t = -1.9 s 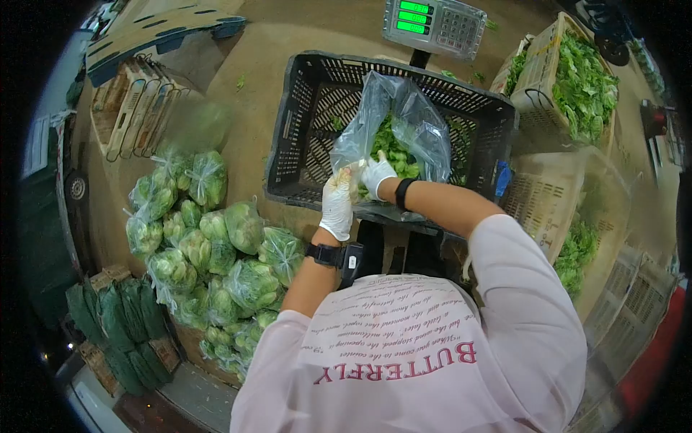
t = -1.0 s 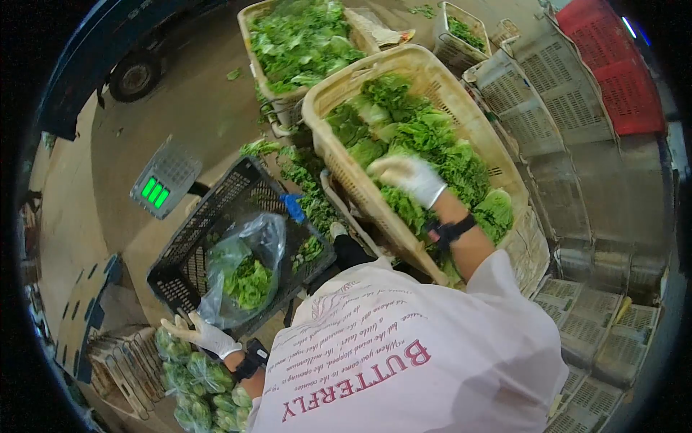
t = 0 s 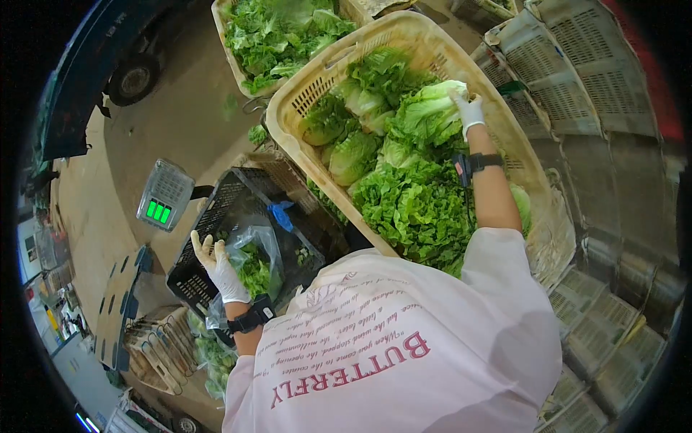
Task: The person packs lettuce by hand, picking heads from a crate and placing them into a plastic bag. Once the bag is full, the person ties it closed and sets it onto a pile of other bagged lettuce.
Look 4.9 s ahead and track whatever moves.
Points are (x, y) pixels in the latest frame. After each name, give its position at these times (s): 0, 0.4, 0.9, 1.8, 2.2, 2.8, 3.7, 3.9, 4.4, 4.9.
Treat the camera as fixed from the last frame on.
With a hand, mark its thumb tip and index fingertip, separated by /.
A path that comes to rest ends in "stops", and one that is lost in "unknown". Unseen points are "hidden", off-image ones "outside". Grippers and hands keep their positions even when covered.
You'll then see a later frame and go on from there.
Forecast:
pale green lettuce head: (430, 114) (297, 205) (202, 341) (229, 279) (233, 285) (235, 281) (228, 289) (242, 309) (227, 332) (220, 369)
green lettuce head: (384, 76) (384, 76) (384, 76) (384, 76) (385, 76) (382, 76) (329, 138) (241, 214) (209, 282) (216, 325)
loose outer lettuce leaf: hidden hidden hidden hidden hidden hidden hidden (286, 265) (228, 293) (138, 160)
left hand: (218, 239)/(196, 230) (285, 265)/(217, 206) (221, 334)/(198, 312) (219, 288)/(217, 267) (218, 300)/(222, 283) (217, 295)/(224, 275) (207, 277)/(217, 238) (225, 308)/(237, 250) (212, 330)/(225, 296) (209, 369)/(214, 346)
right hand: (447, 88)/(474, 92) (368, 183)/(387, 100) (230, 269)/(213, 223) (383, 141)/(391, 118) (404, 44)/(411, 53) (398, 44)/(412, 55) (354, 122)/(334, 69) (232, 254)/(196, 197) (181, 279)/(178, 273) (227, 263)/(197, 230)

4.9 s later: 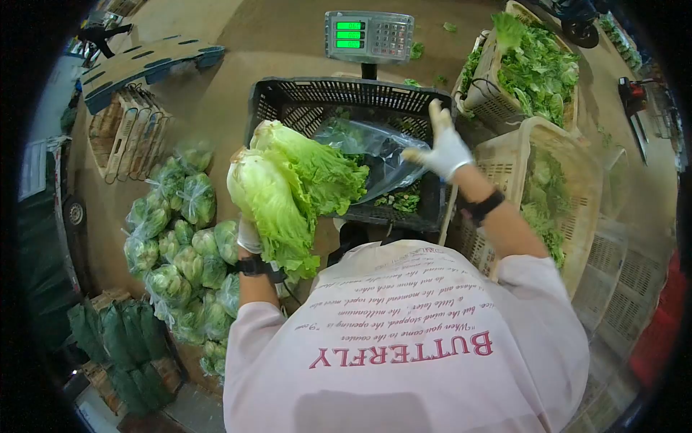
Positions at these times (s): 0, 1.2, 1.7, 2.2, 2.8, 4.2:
clear plastic bag of lettuce: (373, 157) (380, 159) (385, 172) (372, 172) (358, 174) (405, 177)
pale green lettuce head: (270, 211) (399, 183) (391, 191) (386, 187) (369, 187) hidden
green lettuce head: (311, 168) (381, 151) (382, 159) (367, 154) (356, 157) hidden
left hand: (251, 198)/(269, 181) (416, 179)/(416, 159) (360, 174)/(361, 171) (352, 174)/(352, 172) (312, 195)/(319, 182) (393, 163)/(375, 125)
right hand: (413, 144)/(439, 99) (428, 183)/(421, 181) (447, 195)/(447, 187) (419, 196)/(428, 183) (394, 200)/(383, 176) (426, 128)/(426, 117)

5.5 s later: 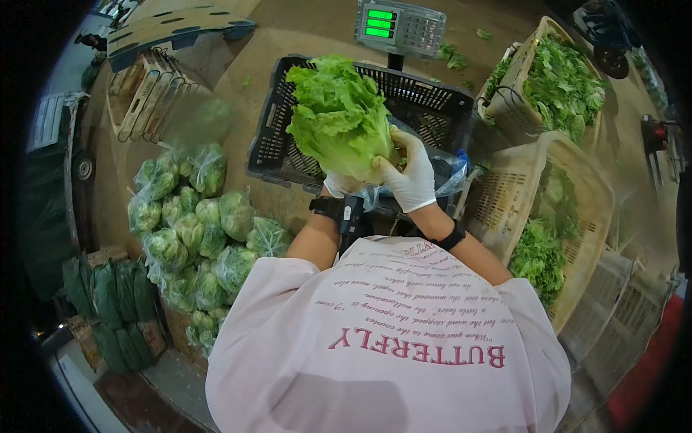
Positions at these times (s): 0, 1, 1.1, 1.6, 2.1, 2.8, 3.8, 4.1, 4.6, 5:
clear plastic bag of lettuce: (416, 162) (416, 162) (416, 162) (416, 162) (367, 149) (368, 160) (370, 166) (348, 171) (322, 186) (330, 179)
frilly lettuce head: (341, 119) (345, 116) (344, 118) (430, 120) (393, 160) (374, 171) (379, 172) (374, 166) hidden hidden
bunch of outer lettuce leaves: (373, 132) (511, 105) (573, 61) hidden hidden hidden hidden hidden hidden hidden
left hand: (376, 155)/(379, 131) (322, 133)/(355, 115) (323, 134)/(356, 117) (370, 146)/(349, 123) (332, 156)/(336, 152) (324, 159)/(324, 136) (325, 148)/(328, 154) (248, 140)/(273, 146) (374, 182)/(390, 161) (394, 217)/(391, 210)
right hand: (377, 158)/(393, 133) (524, 112)/(548, 103) (559, 80)/(587, 76) (433, 154)/(421, 141) (410, 163)/(402, 156) (420, 186)/(427, 157) (439, 155)/(432, 165) (482, 161)/(473, 170) (378, 189)/(362, 174) (366, 202)/(336, 173)

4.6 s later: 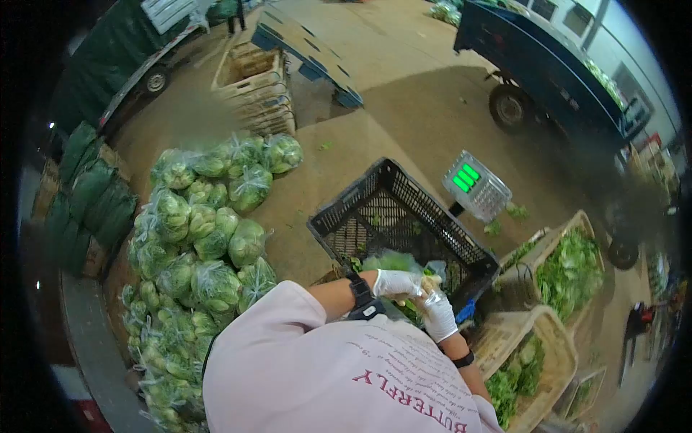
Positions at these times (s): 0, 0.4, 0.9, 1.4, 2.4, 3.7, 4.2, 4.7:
clear plastic bag of lettuce: (398, 276) (400, 275) (409, 281) (404, 284) (409, 279) (402, 279) (366, 281) (215, 359)
left hand: (422, 292)/(436, 284) (418, 323)/(412, 319) (379, 252)/(378, 257) (396, 255)/(392, 264) (377, 246)/(386, 246) (385, 300)/(379, 300) (364, 293)/(374, 281) (222, 315)/(208, 309)
right hand: (423, 299)/(419, 283) (407, 304)/(400, 273) (449, 290)/(447, 299) (423, 299)/(417, 307) (455, 288)/(454, 278) (450, 275)/(446, 275) (422, 273)/(423, 259) (252, 312)/(246, 291)

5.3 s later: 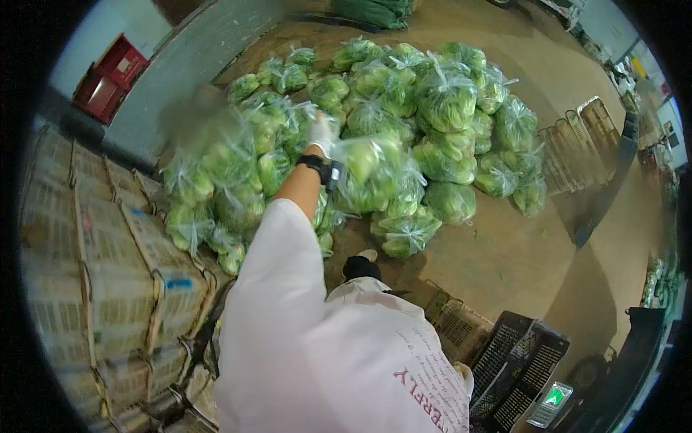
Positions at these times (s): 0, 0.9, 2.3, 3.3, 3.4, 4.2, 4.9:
left hand: (319, 106)/(331, 123) (421, 230)/(416, 234) outside outside outside outside outside
right hand: (456, 365)/(455, 363) (348, 386)/(339, 381) (296, 430)/(292, 429) outside outside outside outside

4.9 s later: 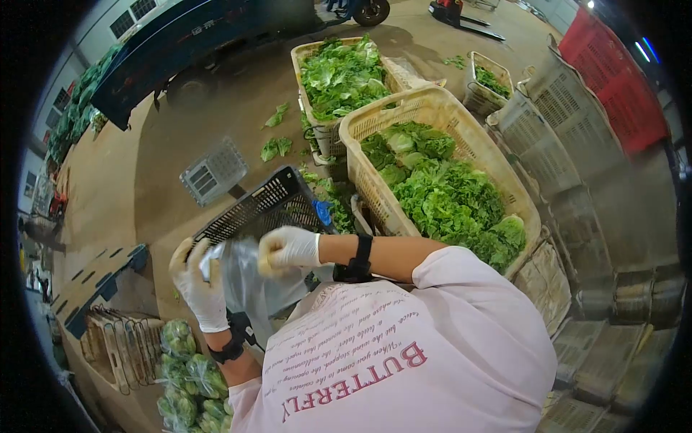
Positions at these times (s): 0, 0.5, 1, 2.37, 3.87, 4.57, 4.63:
empty clear plastic bag: (251, 279) (261, 235) (254, 265) (166, 174) (299, 239) (299, 246) (299, 246)
left hand: (209, 253)/(203, 257) (215, 253)/(232, 255) (191, 311)/(201, 312) (141, 284)/(139, 279) (249, 258)/(251, 256) (261, 271)/(252, 272) (261, 272)/(254, 272)
right hand: (263, 265)/(265, 265) (284, 231)/(300, 229) (322, 173)/(318, 168) (273, 171)/(273, 159) (426, 205)/(420, 180) (448, 182)/(449, 169) (450, 179)/(453, 170)

